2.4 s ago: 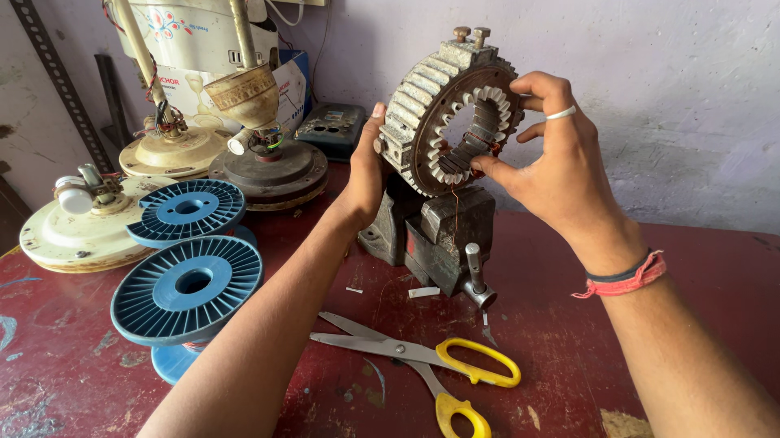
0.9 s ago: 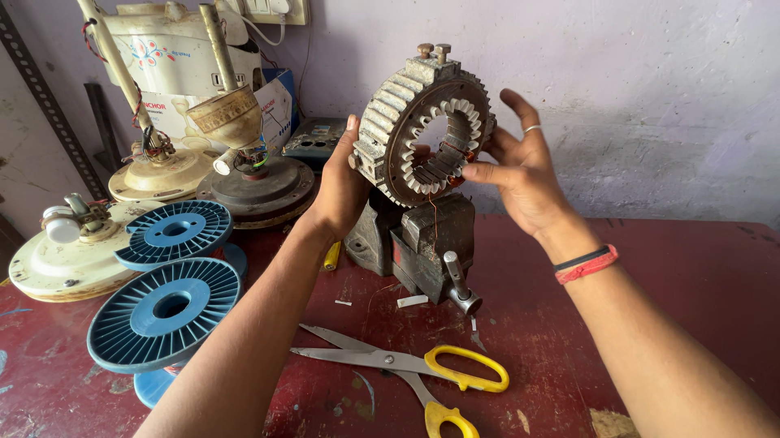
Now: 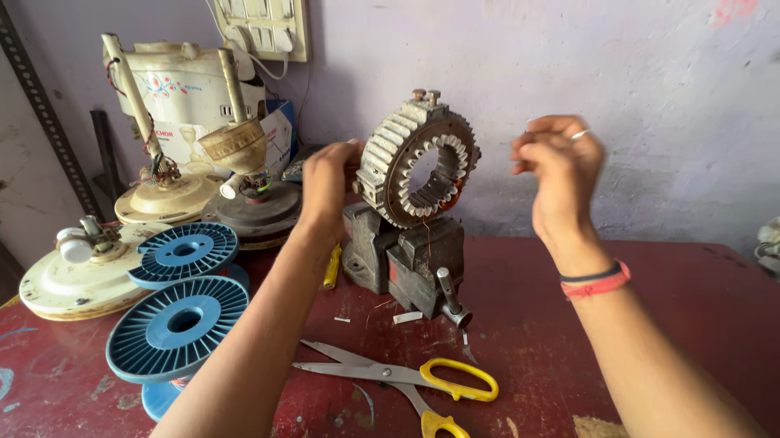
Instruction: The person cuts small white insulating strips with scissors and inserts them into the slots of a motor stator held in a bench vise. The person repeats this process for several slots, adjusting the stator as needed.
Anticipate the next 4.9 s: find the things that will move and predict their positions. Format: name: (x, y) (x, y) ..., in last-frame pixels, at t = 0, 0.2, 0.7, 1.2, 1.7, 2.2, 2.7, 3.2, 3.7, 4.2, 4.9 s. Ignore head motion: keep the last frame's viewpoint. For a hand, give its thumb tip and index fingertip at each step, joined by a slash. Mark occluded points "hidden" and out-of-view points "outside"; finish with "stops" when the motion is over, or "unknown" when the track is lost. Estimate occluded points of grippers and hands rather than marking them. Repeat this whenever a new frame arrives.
yellow-handled scissors: (405, 377) (405, 377) (405, 377) (405, 377) (405, 377) (405, 377) (405, 377) (405, 377) (405, 377) (398, 386) (468, 273)
white insulating paper strip: (407, 316) (407, 316) (407, 316) (419, 269) (432, 216) (447, 158) (442, 166) (424, 145) (405, 130) (403, 123) (363, 87)
left hand: (350, 144)/(369, 150) (303, 120)/(320, 121) (257, 64)/(288, 66) (364, 134)/(375, 156) (403, 187)/(412, 186) (447, 168)/(449, 166) (446, 173)/(448, 164) (420, 141)/(419, 149) (400, 129)/(403, 136) (399, 123)/(402, 133) (357, 88)/(361, 92)
right hand: (526, 146)/(528, 126) (509, 180)/(499, 178) (434, 336)/(400, 302) (420, 341)/(386, 309) (412, 293)/(403, 284) (478, 164)/(468, 137) (464, 168)/(462, 163) (460, 236)/(460, 228) outside/(415, 379) (453, 419)/(419, 369) (529, 325)/(468, 249)

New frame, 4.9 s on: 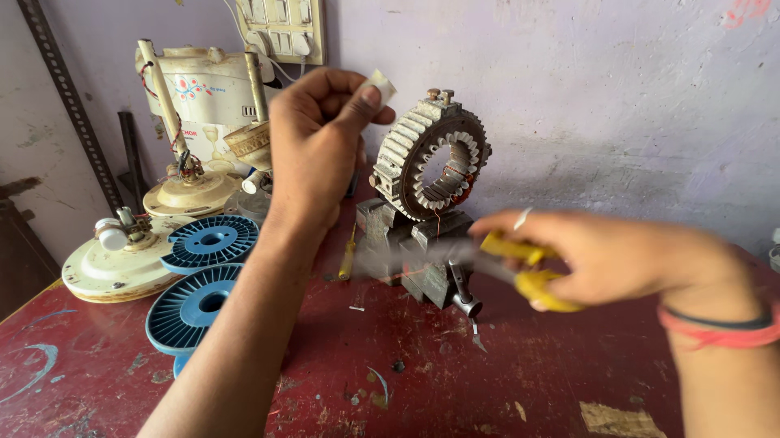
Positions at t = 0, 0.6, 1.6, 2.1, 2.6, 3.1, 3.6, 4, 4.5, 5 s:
yellow-handled scissors: (475, 259) (475, 178) (454, 171) (441, 177) (434, 181) (432, 177) (432, 176) (431, 178) (429, 182) (424, 183)
white insulating paper strip: (379, 88) (427, 120) (410, 132) (408, 124) (401, 126) (402, 121) (399, 125) (398, 122) (399, 120) (402, 131)
left hand: (375, 89)/(378, 92) (427, 118)/(431, 132) (429, 133)/(428, 141) (417, 126)/(417, 139) (411, 128)/(413, 138) (404, 126)/(412, 134) (406, 127)/(409, 143) (403, 124)/(406, 141) (402, 121)/(405, 136) (405, 133)/(408, 150)
right hand: (533, 311)/(476, 240) (473, 270)/(464, 192) (451, 257)/(452, 187) (450, 258)/(439, 205) (438, 261)/(431, 210) (435, 261)/(426, 209) (434, 259)/(424, 209) (433, 260)/(425, 213) (426, 264)/(419, 217) (420, 266)/(412, 213)

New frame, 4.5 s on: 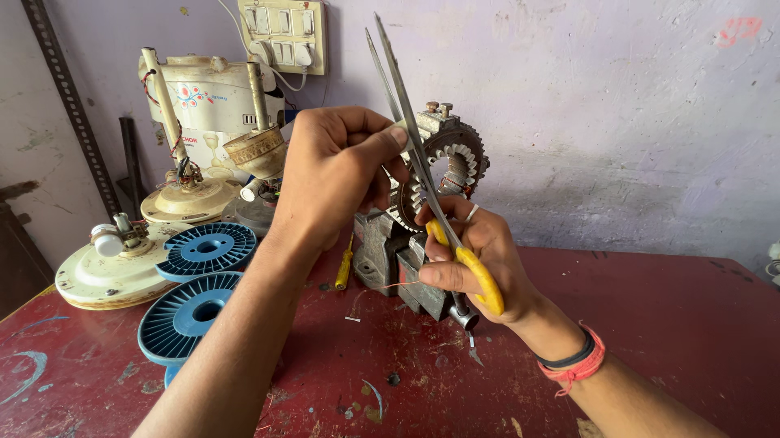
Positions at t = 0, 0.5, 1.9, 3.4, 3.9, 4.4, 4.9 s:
yellow-handled scissors: (431, 195) (426, 195) (428, 200) (511, 159) (526, 146) (454, 173) (437, 183)
white insulating paper strip: (400, 129) (402, 140) (393, 149) (440, 148) (451, 191) (407, 128) (397, 128)
left hand: (402, 131)/(405, 145) (405, 142)/(408, 159) (411, 145)/(416, 166) (437, 140)/(436, 147) (455, 200)/(454, 180) (400, 123)/(406, 126) (397, 119)/(398, 119)
right hand: (426, 275)/(419, 227) (419, 277)/(412, 222) (415, 282)/(403, 219) (465, 203)/(474, 165) (465, 203)/(497, 149) (444, 241)/(421, 185) (422, 252)/(411, 186)

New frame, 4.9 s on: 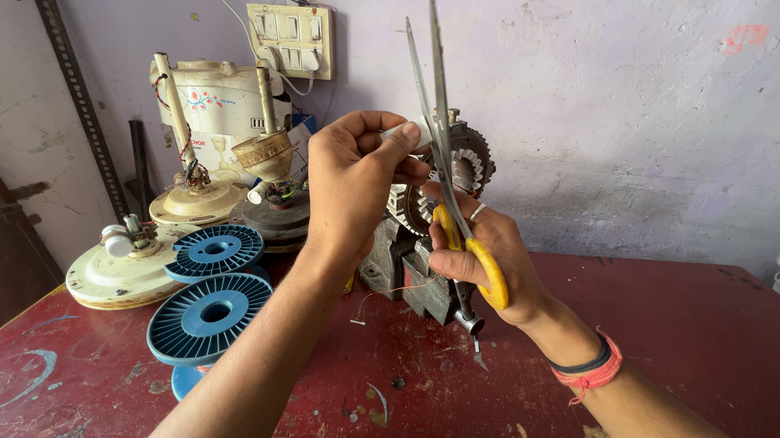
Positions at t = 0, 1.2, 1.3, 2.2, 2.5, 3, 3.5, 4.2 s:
yellow-handled scissors: (448, 189) (437, 195) (436, 197) (433, 203) (433, 204) (438, 205) (438, 206) (473, 182)
white insulating paper strip: (409, 134) (396, 128) (396, 129) (394, 134) (396, 134) (401, 137) (402, 136) (427, 132)
right hand: (433, 256)/(422, 191) (429, 268)/(414, 206) (427, 267)/(412, 208) (420, 270)/(410, 227) (422, 271)/(409, 227) (422, 270)/(413, 230) (418, 273)/(416, 232) (449, 228)/(434, 200)

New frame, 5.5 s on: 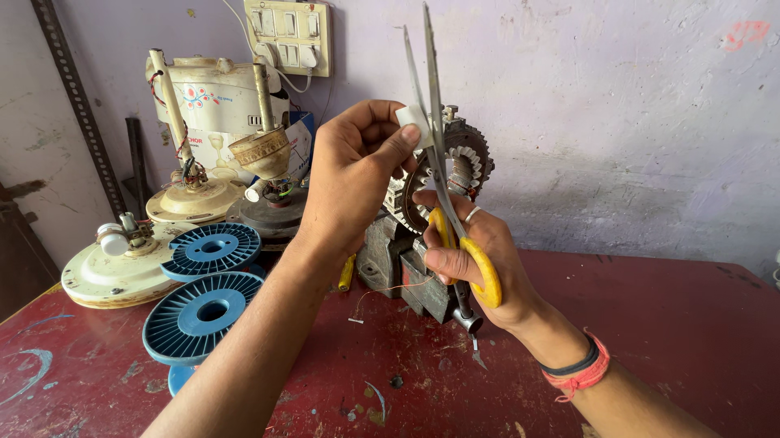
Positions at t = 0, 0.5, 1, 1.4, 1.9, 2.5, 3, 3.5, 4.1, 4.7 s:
yellow-handled scissors: (444, 190) (433, 195) (424, 201) (426, 203) (424, 207) (427, 207) (426, 207) (425, 207) (433, 200) (548, 202)
white insulating paper strip: (414, 125) (402, 117) (399, 121) (398, 123) (399, 122) (405, 123) (403, 124) (402, 123) (418, 134) (417, 153)
left hand: (416, 126)/(418, 122) (405, 119)/(404, 112) (403, 122)/(401, 117) (403, 126)/(400, 121) (404, 127)/(401, 122) (412, 135)/(406, 124) (411, 133)/(406, 119) (409, 134)/(404, 123) (424, 141)/(421, 133) (411, 136)/(416, 149)
right hand: (430, 256)/(415, 203) (425, 262)/(406, 211) (424, 265)/(408, 225) (422, 265)/(409, 229) (413, 273)/(405, 232) (416, 272)/(408, 229) (409, 274)/(406, 232) (406, 278)/(406, 231) (416, 262)/(412, 220) (534, 219)/(548, 199)

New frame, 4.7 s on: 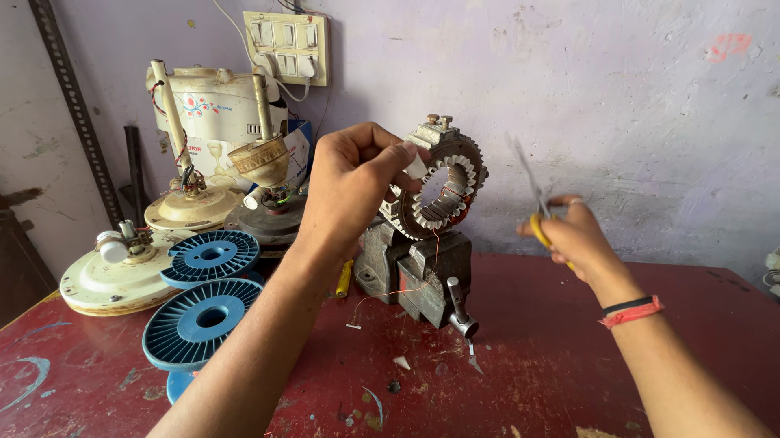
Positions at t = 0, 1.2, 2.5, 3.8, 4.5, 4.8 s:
yellow-handled scissors: (542, 209) (520, 292) stops
white insulating paper strip: (414, 162) (441, 171) (473, 199) (470, 228) (473, 239) (472, 242)
left hand: (409, 145)/(414, 158) (438, 166)/(438, 161) (469, 202)/(468, 195) (469, 211)/(448, 247) (471, 227)/(457, 252) (468, 232)/(460, 253)
right hand: (528, 226)/(542, 207) (505, 255)/(515, 260) (475, 209)/(482, 199) (482, 224)/(474, 237) (475, 229)/(482, 249) (479, 233)/(485, 251)

